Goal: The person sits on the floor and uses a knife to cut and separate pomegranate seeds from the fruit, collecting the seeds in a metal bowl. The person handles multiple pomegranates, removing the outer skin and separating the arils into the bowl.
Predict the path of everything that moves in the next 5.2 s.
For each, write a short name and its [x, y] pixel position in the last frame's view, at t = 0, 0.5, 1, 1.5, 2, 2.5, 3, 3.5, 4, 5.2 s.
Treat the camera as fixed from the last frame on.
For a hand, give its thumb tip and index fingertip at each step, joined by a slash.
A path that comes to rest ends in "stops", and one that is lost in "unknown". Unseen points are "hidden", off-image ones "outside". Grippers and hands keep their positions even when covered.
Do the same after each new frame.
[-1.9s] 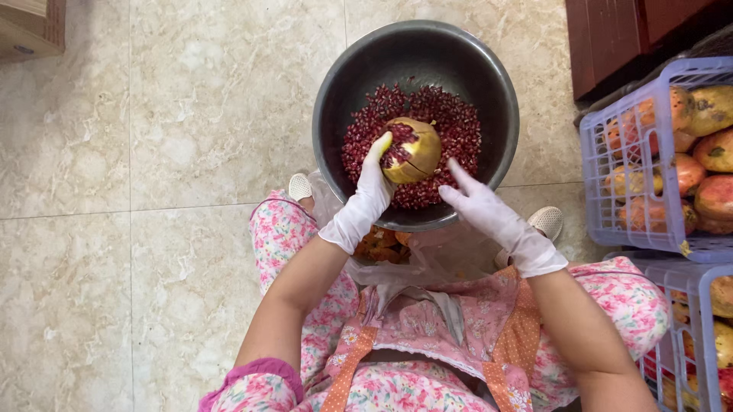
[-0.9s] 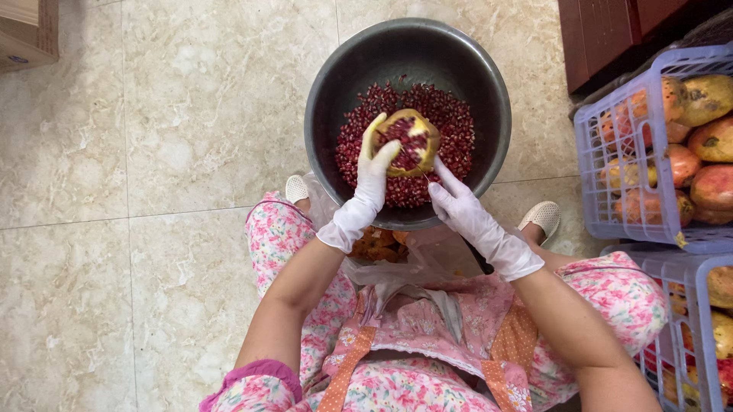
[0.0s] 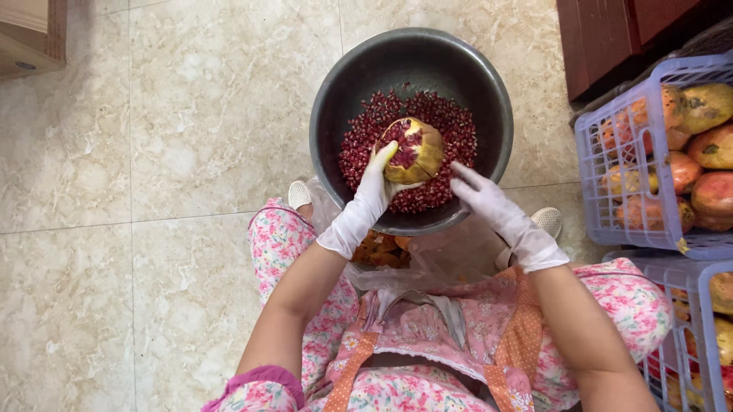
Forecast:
yellow-skinned pomegranate: [411, 151] [423, 170] [425, 155] [425, 158] [410, 153] [407, 155] [409, 162] [409, 166] [409, 165] [386, 231]
black-handled knife: [450, 199] [477, 216] [457, 223] [460, 217] [468, 216] [477, 219] [432, 198] [432, 192] [485, 251] [467, 279]
pomegranate segment with exposed red seeds: hidden hidden hidden hidden [445, 165] [433, 156] [433, 162] [430, 159] [437, 162] [423, 220]
left hand: [392, 145]/[396, 136] [417, 161]/[404, 146] [423, 163]/[395, 143] [420, 164]/[402, 140] [401, 151]/[393, 138] [385, 142]/[405, 143] [387, 147]/[407, 149] [387, 149]/[408, 154] [394, 159]/[395, 151] [374, 236]/[371, 228]
right hand: [447, 184]/[448, 162] [441, 163]/[436, 146] [434, 166]/[438, 163] [438, 172]/[441, 166] [441, 170]/[442, 153] [479, 161]/[455, 150] [434, 207]/[445, 156] [436, 203]/[440, 159] [431, 190]/[440, 152] [427, 232]/[423, 236]

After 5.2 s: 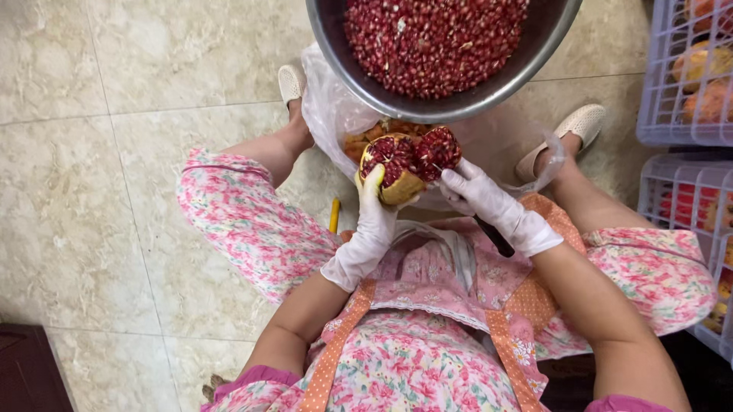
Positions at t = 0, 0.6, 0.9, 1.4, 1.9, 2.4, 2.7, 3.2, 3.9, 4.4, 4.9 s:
yellow-skinned pomegranate: [391, 167] [387, 167] [388, 171] [382, 98] [423, 55] [422, 65] stops
black-handled knife: [483, 225] [487, 220] [505, 223] [519, 215] [524, 205] [533, 200] [528, 201] [527, 201] [526, 201] [528, 204] [533, 205]
pomegranate segment with exposed red seeds: [438, 152] [444, 157] [451, 165] [472, 165] [475, 151] [485, 144] [482, 148] [480, 152] [480, 151] [482, 153] [487, 153]
small yellow-skinned pomegranate piece: hidden hidden hidden hidden hidden hidden [437, 187] [428, 164] [431, 156] [430, 161] [412, 164]
left hand: [376, 172]/[373, 159] [357, 159]/[393, 159] [363, 154]/[397, 160] [363, 83]/[382, 80] [411, 49]/[390, 25] [422, 205]/[447, 204] [430, 201]/[438, 195] [425, 180]/[442, 177] [442, 166]/[447, 166] [445, 173]/[448, 175] [424, 170]/[427, 176]
right hand: [441, 168]/[435, 171] [467, 163]/[472, 195] [475, 174]/[483, 205] [494, 178]/[504, 203] [493, 161]/[490, 176] [503, 154]/[511, 184] [499, 159]/[508, 186] [496, 164]/[508, 192] [495, 162]/[508, 190] [499, 163]/[510, 192] [503, 163]/[515, 191]

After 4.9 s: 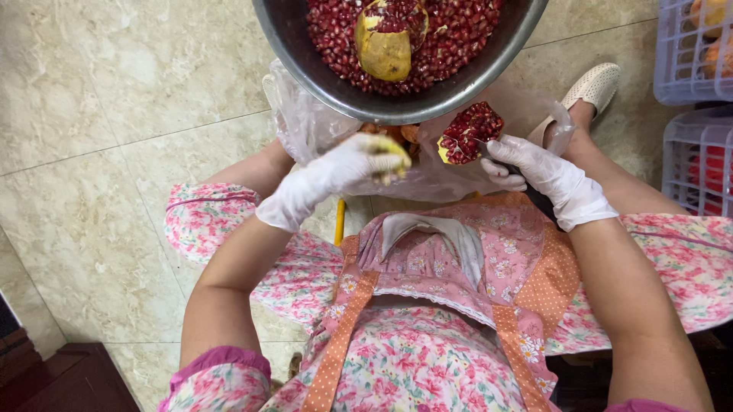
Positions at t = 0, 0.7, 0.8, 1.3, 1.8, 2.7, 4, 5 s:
black-handled knife: [526, 185] [521, 178] [518, 175] [518, 179] [523, 179] [497, 168] [474, 151] [492, 174]
pomegranate segment with exposed red seeds: [470, 133] [467, 127] [465, 124] [465, 132] [468, 129] [441, 119] [425, 77] [413, 106]
small yellow-skinned pomegranate piece: [391, 154] hidden hidden hidden hidden hidden [353, 128] hidden
left hand: [401, 160]/[409, 165] [400, 184]/[406, 179] [394, 160]/[397, 154] [402, 160]/[403, 149] [402, 160]/[406, 130] [337, 160]/[332, 154] [359, 145]/[367, 128] [379, 78]/[421, 75]
right hand: [487, 142]/[505, 171] [483, 136]/[501, 166] [482, 137]/[499, 162] [481, 143]/[498, 170] [485, 141]/[500, 169] [460, 133]/[478, 156] [452, 95]/[462, 137] [435, 130]/[435, 143]

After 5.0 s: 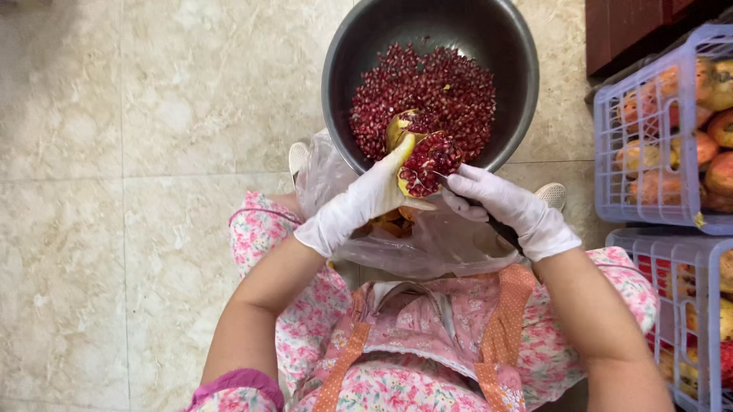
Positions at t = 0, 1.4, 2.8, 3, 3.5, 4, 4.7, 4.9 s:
black-handled knife: [488, 217] [449, 198] [453, 182] [455, 182] [457, 180] [454, 188] stops
pomegranate segment with exposed red seeds: [429, 164] [405, 150] [405, 141] stops
left hand: [406, 141]/[433, 147] [405, 139]/[413, 132] [407, 124]/[412, 122] [412, 130]/[413, 123] [413, 130]/[417, 126] [402, 121]/[408, 117] stops
right hand: [448, 179]/[445, 191] [434, 150]/[430, 151] [434, 129]/[432, 140] [443, 119]/[436, 142] [432, 133]/[433, 143] [419, 145]/[425, 138] [426, 141]/[428, 136] [424, 141]/[428, 135]

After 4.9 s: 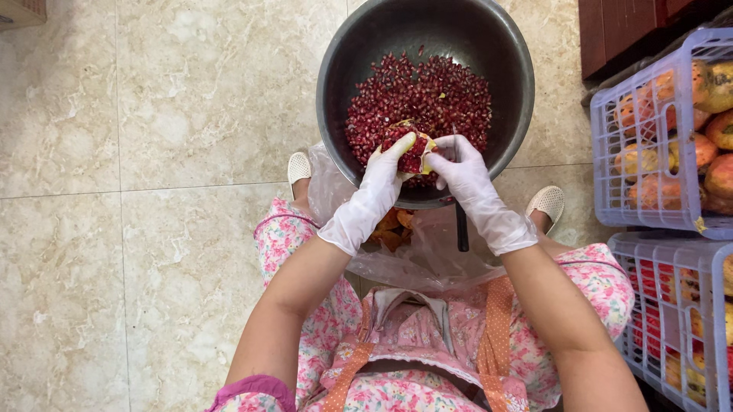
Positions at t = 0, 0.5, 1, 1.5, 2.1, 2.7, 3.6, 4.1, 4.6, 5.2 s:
black-handled knife: [459, 199] [462, 195] [463, 195] [456, 178] [472, 205] [465, 200] [466, 210] [461, 198] [466, 193] [460, 176]
pomegranate segment with exposed red seeds: [411, 152] [416, 155] [417, 154] [406, 148] [421, 158] [422, 160] [424, 162] [422, 164] [417, 159] [417, 146]
right hand: [429, 153]/[432, 147] [445, 144]/[442, 147] [442, 149]/[442, 153] [452, 201]/[464, 186] [435, 170]/[446, 159] [425, 171]/[446, 159] [428, 159]/[442, 155] [435, 149]/[440, 156] [437, 159]/[438, 150] [425, 165]/[441, 154]

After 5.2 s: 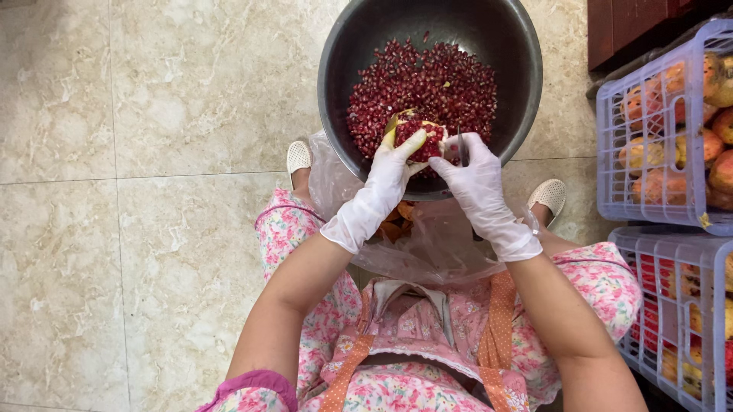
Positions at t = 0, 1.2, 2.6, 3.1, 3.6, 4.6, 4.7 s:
black-handled knife: [465, 172] [462, 188] [465, 189] [466, 195] [480, 187] [472, 187] [473, 187]
left hand: [419, 132]/[417, 119] [426, 138]/[419, 125] [424, 148]/[421, 131] [421, 147]/[422, 133] [409, 135]/[419, 126] [421, 140]/[420, 127] [420, 141]/[420, 127]
right hand: [430, 160]/[446, 149] [435, 150]/[440, 145] [437, 155]/[437, 145] [436, 155]/[440, 147] [447, 149]/[461, 133] [444, 143]/[445, 142] [447, 144]/[447, 142]

